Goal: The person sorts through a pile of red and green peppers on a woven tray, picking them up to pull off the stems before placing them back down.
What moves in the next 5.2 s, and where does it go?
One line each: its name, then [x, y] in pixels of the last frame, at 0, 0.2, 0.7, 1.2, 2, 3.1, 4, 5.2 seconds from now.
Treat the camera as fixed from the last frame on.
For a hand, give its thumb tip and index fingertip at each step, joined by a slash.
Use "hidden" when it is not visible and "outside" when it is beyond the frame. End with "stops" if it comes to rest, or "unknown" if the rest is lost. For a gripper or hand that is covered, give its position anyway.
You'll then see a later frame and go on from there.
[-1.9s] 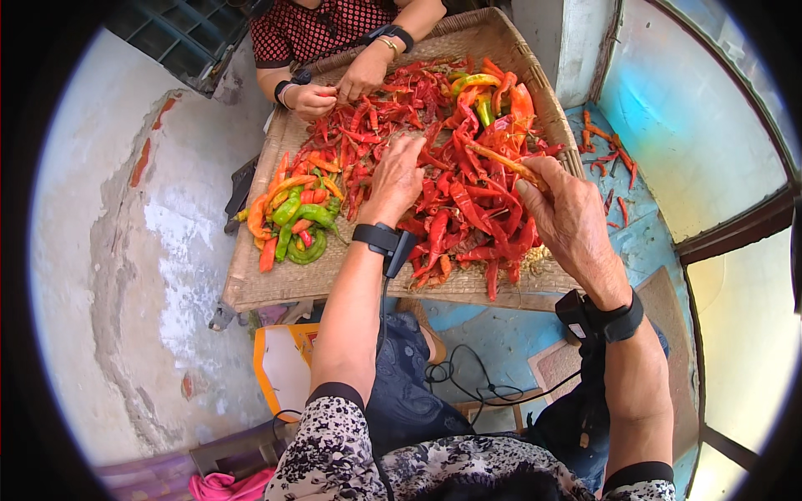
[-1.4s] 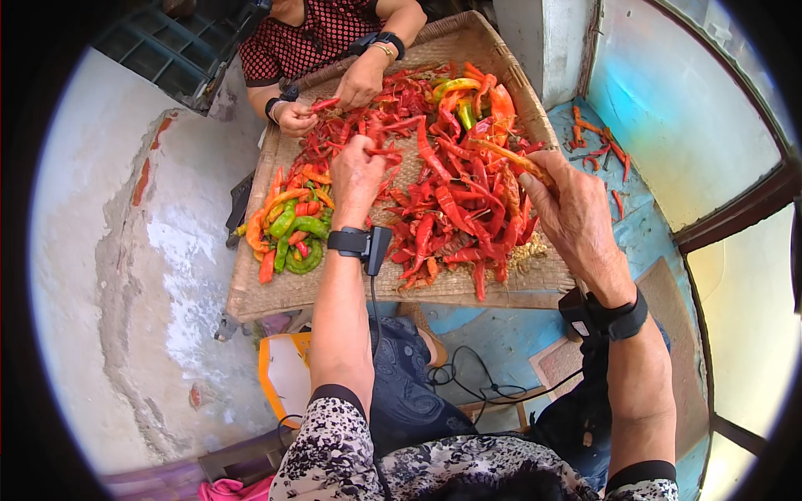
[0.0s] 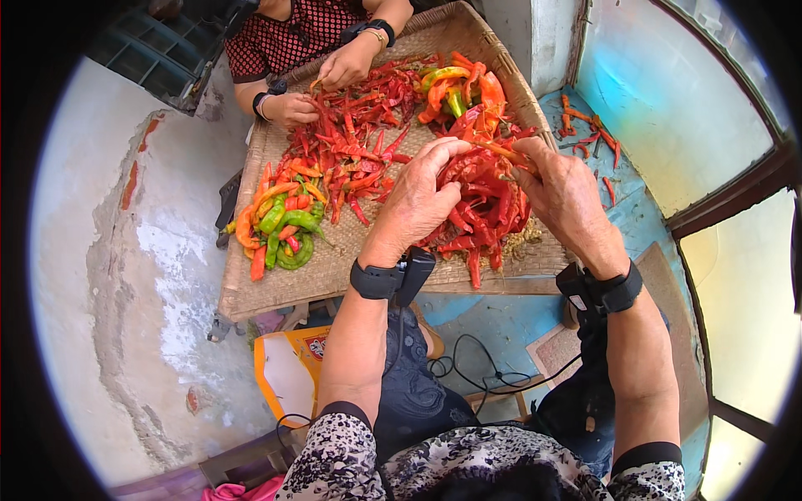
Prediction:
left hand: [453, 176]/[464, 147] [440, 166]/[442, 151] [418, 148]/[419, 149] [422, 148]/[426, 152] [394, 175]/[393, 171] [340, 148]/[332, 134] [390, 159]/[392, 153] [404, 153]/[401, 143]
right hand: [517, 167]/[521, 148] [517, 179]/[512, 151] [516, 147]/[508, 128] [476, 204]/[482, 190] [493, 201]/[498, 188] [510, 203]/[513, 191] [509, 204]/[512, 191] [486, 160]/[492, 155]

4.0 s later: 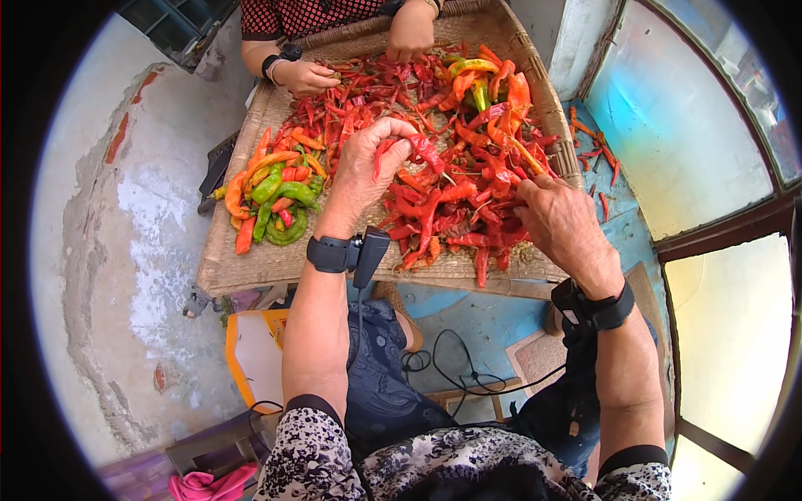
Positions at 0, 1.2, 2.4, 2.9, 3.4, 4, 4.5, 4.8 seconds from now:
short glossy red pepper: hidden [522, 147] [522, 159] [519, 156] [520, 156] [519, 156] [522, 166] [529, 171]
left hand: [411, 142]/[413, 137] [430, 138]/[428, 128] [377, 135]/[372, 132] [386, 179]/[396, 163] [389, 185]/[398, 171] [387, 145]/[389, 121] [411, 146]/[416, 122] [420, 131]/[409, 125]
right hand: [524, 208]/[529, 195] [514, 160]/[520, 156] [521, 173]/[530, 162] [518, 173]/[526, 163] [518, 173]/[527, 163] [518, 174]/[526, 162] [522, 181]/[533, 173] [529, 186]/[540, 180]

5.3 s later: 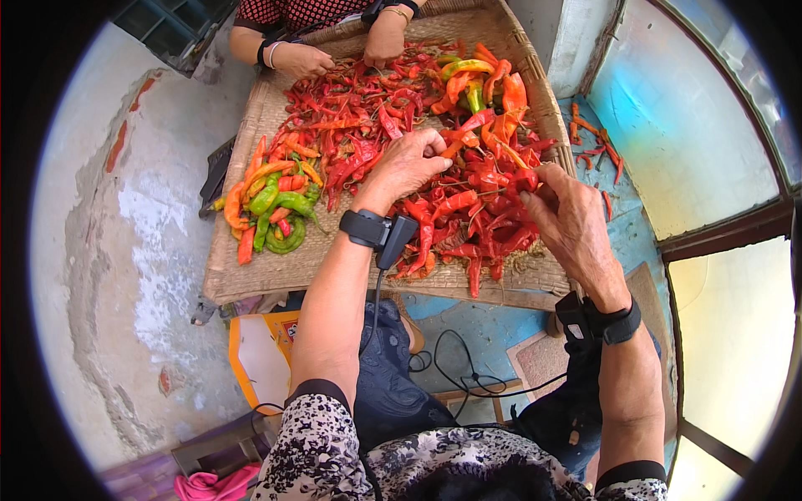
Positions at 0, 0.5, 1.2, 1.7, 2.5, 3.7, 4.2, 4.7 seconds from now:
small orange pepper: [452, 149] [499, 160] [501, 178] [504, 174] hidden hidden hidden hidden
small red-orange pepper: hidden hidden hidden [435, 159] [487, 190] hidden hidden hidden
left hand: [448, 161]/[437, 154] [486, 161]/[489, 152] [401, 130]/[386, 108] [432, 166]/[436, 164] [473, 180]/[464, 167] [358, 149]/[357, 147] [342, 117]/[342, 107] [354, 119]/[353, 116]
right hand: [529, 194]/[538, 184] [524, 185]/[527, 141] [517, 181]/[520, 168] [518, 179]/[519, 164] [512, 186]/[510, 169] [443, 187]/[452, 177] [455, 189]/[465, 178] [507, 198]/[509, 190]

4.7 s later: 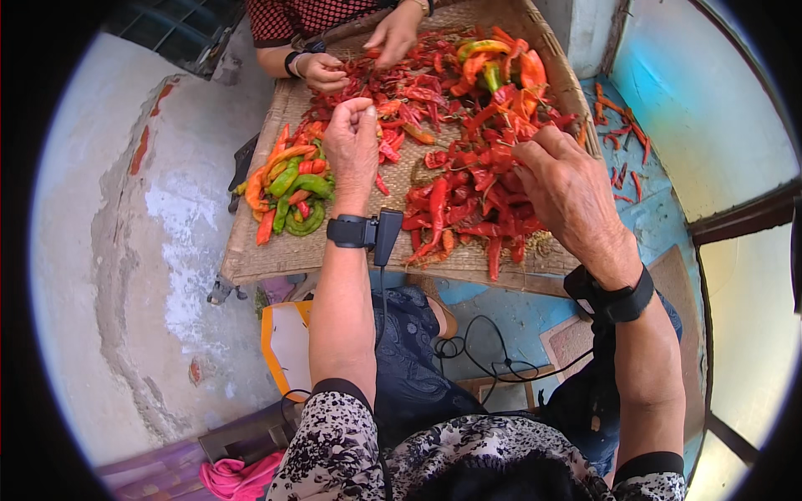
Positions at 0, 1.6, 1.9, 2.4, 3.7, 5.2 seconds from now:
left hand: [372, 103]/[371, 101] [442, 150]/[436, 146] [444, 143]/[439, 142] [475, 129]/[470, 102] [392, 81]/[390, 72] [420, 138]/[410, 132]
right hand: [529, 169]/[531, 160] [522, 171]/[516, 151] [524, 171]/[517, 152] [530, 176]/[526, 158] [527, 171]/[524, 155] [536, 175]/[530, 156]

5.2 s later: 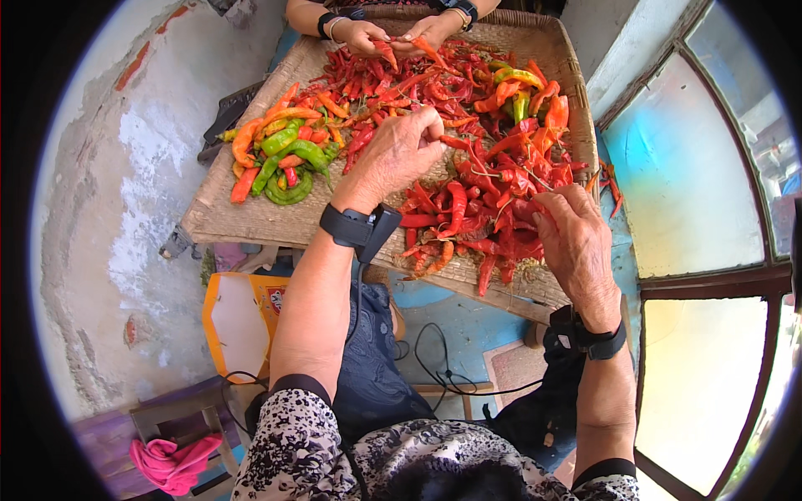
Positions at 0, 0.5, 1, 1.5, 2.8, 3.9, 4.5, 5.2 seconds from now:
left hand: [440, 142]/[432, 132] [447, 182]/[461, 178] [453, 181]/[452, 178] [439, 153]/[446, 141] [442, 151]/[428, 147] [415, 160]/[409, 155] [402, 172]/[392, 168] [415, 181]/[405, 170]
right hand: [542, 212]/[544, 194] [574, 202]/[576, 187] [598, 211]/[593, 202] [581, 219]/[578, 209] [574, 216]/[573, 210] [571, 216]/[571, 207] stops

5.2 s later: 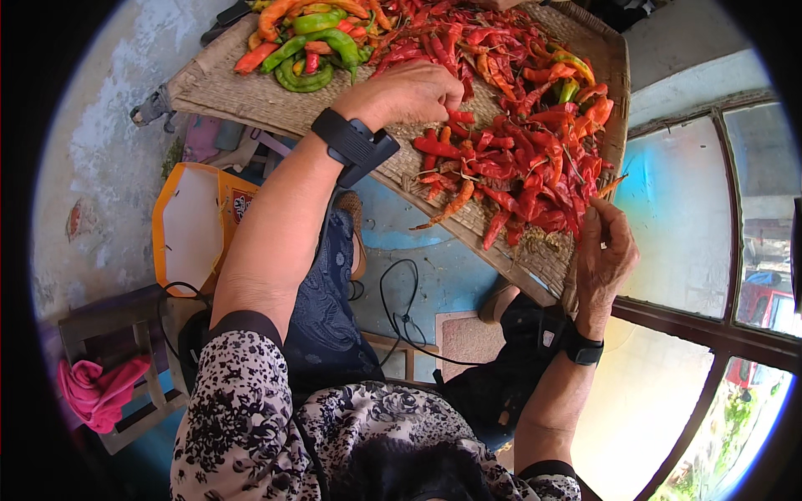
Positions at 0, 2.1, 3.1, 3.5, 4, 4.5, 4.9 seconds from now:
left hand: [449, 116]/[439, 103] [440, 81]/[460, 56] [409, 110]/[422, 108] [462, 62]/[487, 43] [495, 102]/[506, 103] [447, 86]/[463, 63] [455, 37]/[448, 10]
right hand: [590, 207]/[593, 199] [579, 204]/[583, 197] [576, 201]/[580, 194] [576, 205]/[579, 196] [581, 207]/[588, 198] [580, 203]/[583, 194] [575, 198]/[578, 190]

